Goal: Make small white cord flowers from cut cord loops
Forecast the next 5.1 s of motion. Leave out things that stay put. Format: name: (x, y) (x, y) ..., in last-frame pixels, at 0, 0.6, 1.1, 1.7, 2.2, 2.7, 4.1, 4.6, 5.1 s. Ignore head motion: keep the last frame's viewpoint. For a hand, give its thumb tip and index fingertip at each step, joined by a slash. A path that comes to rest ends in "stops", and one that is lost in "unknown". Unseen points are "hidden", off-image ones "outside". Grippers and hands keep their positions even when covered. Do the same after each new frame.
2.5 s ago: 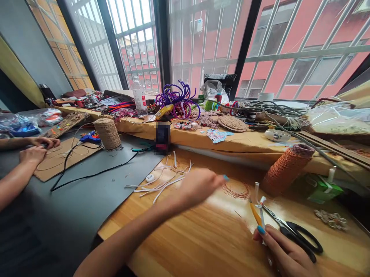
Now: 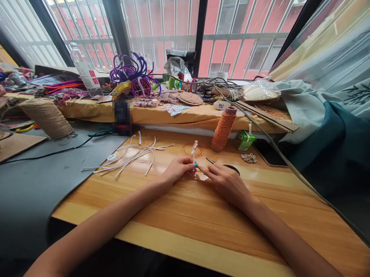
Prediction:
knotted white cord piece: (194, 160) (202, 164) (204, 166) (203, 171) (201, 160) (204, 167) (197, 166) (200, 163) (200, 165)
left hand: (200, 166)/(197, 168) (200, 174)/(205, 169) (201, 175)/(205, 171) (200, 172)/(203, 175) (202, 171)/(205, 168) (201, 171)/(203, 171) (201, 166)/(197, 172) (202, 167)/(196, 174) (203, 171)/(201, 171)
right hand: (209, 175)/(200, 170) (211, 173)/(201, 173) (210, 176)/(201, 180) (207, 173)/(203, 179) (211, 173)/(205, 169) (209, 172)/(206, 172) (206, 175)/(203, 170) (214, 170)/(208, 166) (211, 171)/(208, 170)

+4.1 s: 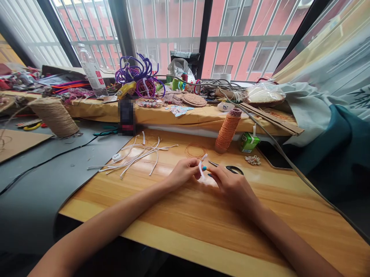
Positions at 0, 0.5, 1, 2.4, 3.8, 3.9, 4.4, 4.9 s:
knotted white cord piece: (201, 167) (205, 164) (205, 166) (206, 166) (205, 159) (204, 160) (202, 170) (200, 166)
left hand: (206, 167)/(201, 173) (207, 168)/(200, 175) (208, 172)/(206, 172) (209, 170)/(206, 170) (206, 167)/(203, 164) (205, 166)/(204, 163) (204, 166)/(201, 167) (202, 164)/(198, 168)
right hand: (211, 176)/(207, 171) (218, 171)/(212, 167) (215, 172)/(212, 171) (217, 174)/(207, 172) (221, 175)/(210, 168) (220, 175)/(210, 169) (210, 175)/(209, 171) (215, 175)/(210, 176)

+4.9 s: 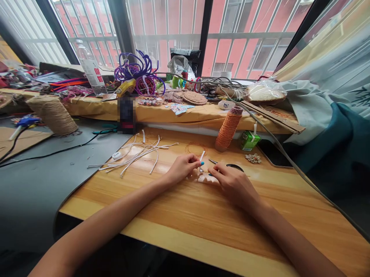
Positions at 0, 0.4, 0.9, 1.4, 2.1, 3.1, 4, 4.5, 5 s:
knotted white cord piece: (201, 164) (202, 165) (201, 171) (201, 172) (204, 174) (210, 174) (206, 167) (207, 167) (205, 175)
yellow-handled hook tool: (207, 172) (210, 172) (208, 172) (207, 172) (210, 172) (229, 157) (215, 175) (217, 174) (214, 179)
right hand: (216, 173)/(210, 174) (212, 176)/(209, 177) (215, 172)/(210, 172) (214, 175)/(208, 173) (215, 171)/(211, 172) (229, 156)/(225, 160) (210, 174)/(206, 176) (211, 173)/(208, 175) (208, 180)/(208, 187)

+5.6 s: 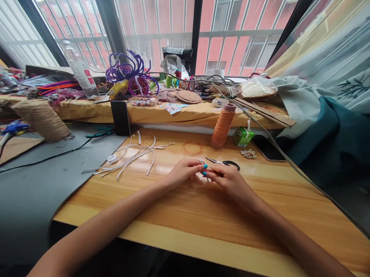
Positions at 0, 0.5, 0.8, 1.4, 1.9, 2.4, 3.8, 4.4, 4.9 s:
knotted white cord piece: (206, 172) (196, 166) (194, 163) (196, 159) (196, 159) (196, 159) (198, 157) (197, 162) (199, 167)
yellow-handled hook tool: (210, 171) (208, 173) (203, 172) (217, 166) (217, 167) (218, 166) (213, 167) hidden hidden
left hand: (207, 167)/(206, 175) (202, 161)/(198, 162) (201, 160)/(197, 161) (200, 163)/(199, 156) (197, 164)/(197, 157) (199, 164)/(198, 161) (204, 165)/(201, 161) (204, 170)/(203, 167) (202, 171)/(202, 169)
right hand: (205, 172)/(211, 182) (203, 176)/(200, 172) (206, 175)/(201, 174) (211, 168)/(204, 161) (213, 167)/(205, 161) (213, 166)/(206, 161) (208, 171)/(205, 168) (207, 172)/(204, 172) unknown

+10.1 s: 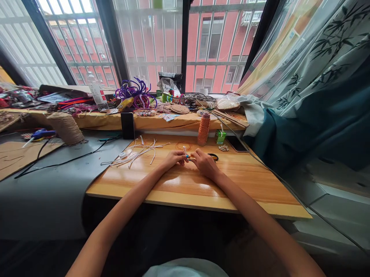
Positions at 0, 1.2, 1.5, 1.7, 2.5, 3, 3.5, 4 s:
left hand: (188, 157)/(187, 161) (185, 148)/(181, 160) (186, 152)/(185, 153) (185, 152)/(185, 153) stops

